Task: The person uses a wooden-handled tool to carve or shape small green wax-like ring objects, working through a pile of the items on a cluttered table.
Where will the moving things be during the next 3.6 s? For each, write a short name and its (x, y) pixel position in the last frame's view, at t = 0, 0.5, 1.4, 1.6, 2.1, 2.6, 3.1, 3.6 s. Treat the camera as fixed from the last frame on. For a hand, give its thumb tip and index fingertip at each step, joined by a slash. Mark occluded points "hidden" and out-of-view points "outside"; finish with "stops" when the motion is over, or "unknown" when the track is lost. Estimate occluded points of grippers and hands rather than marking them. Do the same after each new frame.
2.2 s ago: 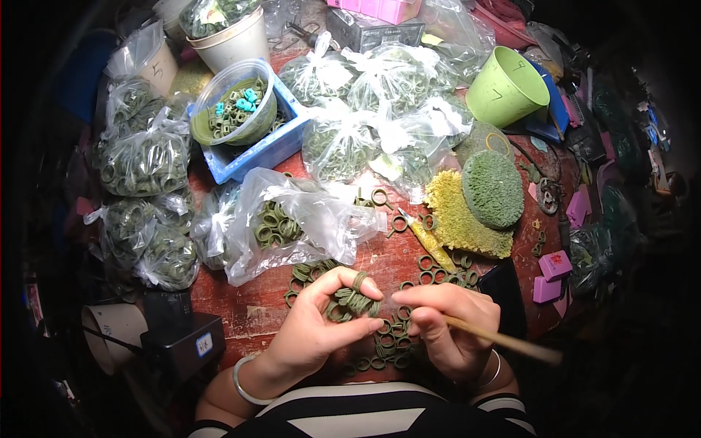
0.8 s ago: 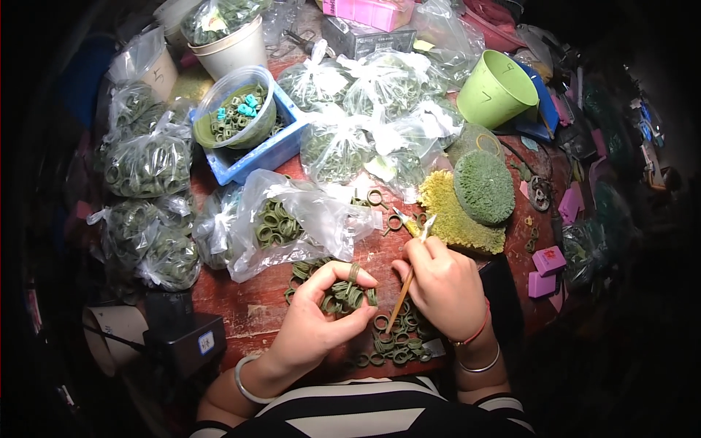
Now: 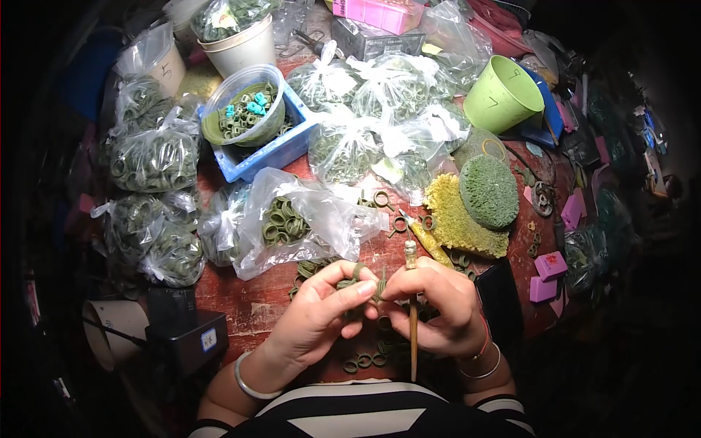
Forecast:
wooden-handled craft knife: (413, 304) (413, 304) (414, 307) (414, 307) (411, 308) (404, 309) (401, 310) (392, 313)
left hand: (364, 284)/(365, 278) (374, 297)/(376, 272) (377, 309)/(378, 282) (376, 309)/(377, 282) (376, 307)/(376, 281) (376, 306)/(371, 280) (373, 307)/(371, 281) (367, 311)/(371, 280)
right hand: (392, 306)/(392, 290) (388, 306)/(393, 288) (386, 306)/(391, 288) (386, 306)/(392, 288) (386, 305)/(390, 289) (381, 304)/(386, 290) (383, 309)/(384, 294) (379, 319)/(375, 297)

